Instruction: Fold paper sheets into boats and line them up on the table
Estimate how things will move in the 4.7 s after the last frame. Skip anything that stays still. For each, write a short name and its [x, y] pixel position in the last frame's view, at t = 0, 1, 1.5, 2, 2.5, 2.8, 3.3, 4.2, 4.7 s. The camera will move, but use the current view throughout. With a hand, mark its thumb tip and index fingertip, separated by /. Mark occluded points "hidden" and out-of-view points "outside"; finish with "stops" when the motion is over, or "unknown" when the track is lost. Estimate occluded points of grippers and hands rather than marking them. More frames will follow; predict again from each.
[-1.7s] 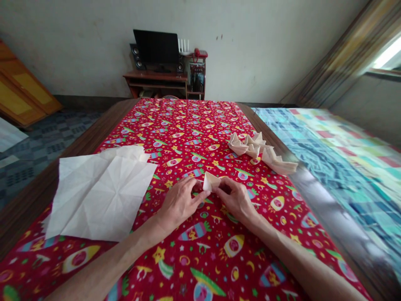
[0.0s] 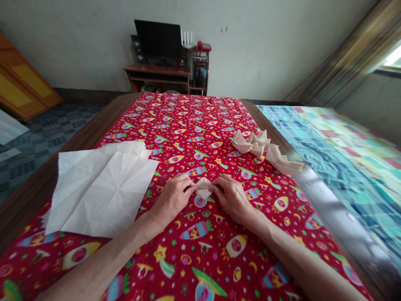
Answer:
small folded paper boat: [204, 188] [204, 187] [204, 189] [204, 189] [204, 189] [204, 189] [204, 189] [208, 190] [209, 173]
left hand: [197, 186]/[195, 191] [197, 190]/[198, 193] [197, 186]/[196, 191] [197, 184]/[193, 188] [198, 184]/[193, 187] [197, 184]/[193, 186] [197, 176]/[196, 181] [206, 182]/[207, 185] [190, 166]/[189, 169]
right hand: [212, 186]/[212, 190] [214, 192]/[208, 192] [211, 187]/[212, 192] [210, 186]/[215, 191] [211, 186]/[215, 191] [213, 187]/[217, 189] [214, 187]/[216, 192] [214, 182]/[215, 187] [229, 171]/[229, 176]

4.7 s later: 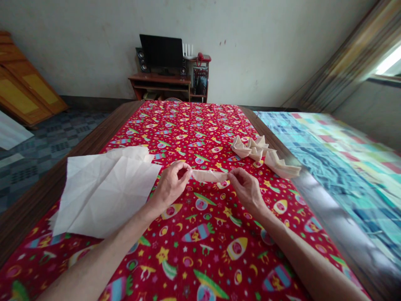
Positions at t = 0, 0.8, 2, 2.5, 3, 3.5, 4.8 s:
small folded paper boat: [209, 176] [211, 185] [207, 186] [208, 185] [208, 186] [206, 175] [205, 198]
left hand: [191, 170]/[191, 173] [196, 190]/[213, 185] [199, 203]/[204, 189] [192, 192]/[197, 187] [193, 187]/[200, 182] [197, 182]/[193, 168] [198, 191]/[205, 181]
right hand: [229, 175]/[229, 180] [224, 181]/[226, 186] [218, 207]/[212, 188] [222, 192]/[220, 180] [217, 193]/[215, 183] [222, 187]/[219, 190] [211, 191]/[213, 198]

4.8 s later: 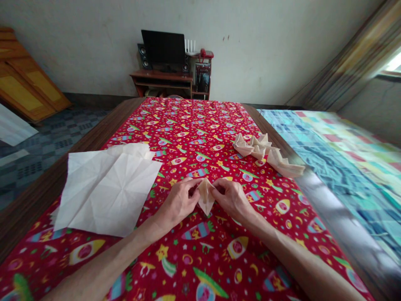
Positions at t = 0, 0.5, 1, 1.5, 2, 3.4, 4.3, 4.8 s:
small folded paper boat: [206, 196] [208, 195] [205, 193] [209, 190] [240, 172] [270, 174] stops
left hand: [198, 189]/[206, 179] [206, 190]/[206, 174] [209, 187]/[206, 173] [206, 186]/[206, 173] [201, 185]/[208, 181] [186, 190]/[199, 184] [140, 230]/[141, 198] [144, 225]/[135, 194]
right hand: [212, 189]/[214, 196] [211, 188]/[215, 197] [210, 191]/[207, 191] [212, 187]/[208, 186] [246, 171]/[243, 172] [231, 204]/[237, 215] [215, 215]/[221, 221] [216, 214]/[221, 221]

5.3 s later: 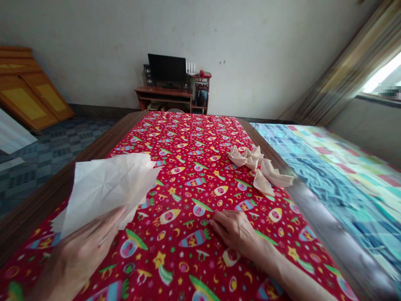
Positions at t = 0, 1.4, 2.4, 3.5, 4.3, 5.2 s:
creased white paper sheet: [124, 191] [199, 208] [199, 197] [199, 194] stops
left hand: [113, 231]/[128, 213] [177, 214]/[190, 206] [184, 204]/[177, 216] [182, 198]/[177, 206] [204, 213]/[213, 199] [207, 217]/[213, 200]
right hand: [213, 222]/[218, 229] [223, 213]/[213, 214] [219, 208]/[220, 215] [217, 196]/[223, 205] [216, 196]/[222, 205] [204, 218]/[203, 191]

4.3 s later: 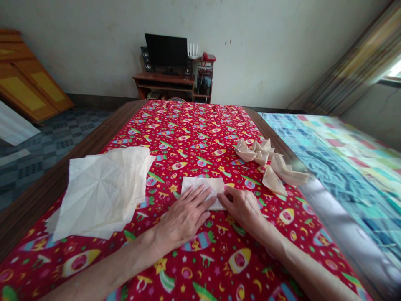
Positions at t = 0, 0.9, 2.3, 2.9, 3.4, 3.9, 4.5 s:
creased white paper sheet: [203, 192] [203, 192] [204, 194] [204, 193] [201, 196] [200, 204] [197, 204]
left hand: [209, 214]/[218, 199] [211, 218]/[218, 200] [191, 214]/[200, 199] [183, 211]/[194, 203] [181, 203]/[194, 192] [182, 211]/[196, 208] [186, 213]/[191, 211]
right hand: [221, 194]/[227, 204] [208, 219]/[206, 189] [211, 222]/[206, 209] [203, 214]/[199, 207] [206, 211]/[199, 211] [215, 203]/[210, 202] [215, 214]/[210, 211]

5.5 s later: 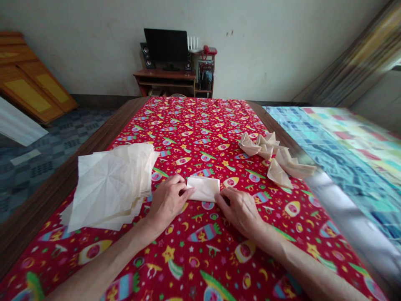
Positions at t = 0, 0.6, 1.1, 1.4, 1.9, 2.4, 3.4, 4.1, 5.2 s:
left hand: [194, 188]/[187, 196] [193, 184]/[187, 186] [206, 207]/[215, 192] [207, 208]/[215, 193] [208, 209]/[216, 193] [208, 210]/[215, 194] [204, 203]/[210, 185] [190, 194]/[197, 188] [200, 208]/[206, 203]
right hand: [218, 195]/[224, 205] [219, 194]/[223, 201] [219, 194]/[224, 203] [219, 193]/[224, 202] [219, 193]/[224, 202] [213, 211]/[206, 199] [210, 211]/[208, 187] [224, 198]/[224, 199] [217, 205]/[219, 210]

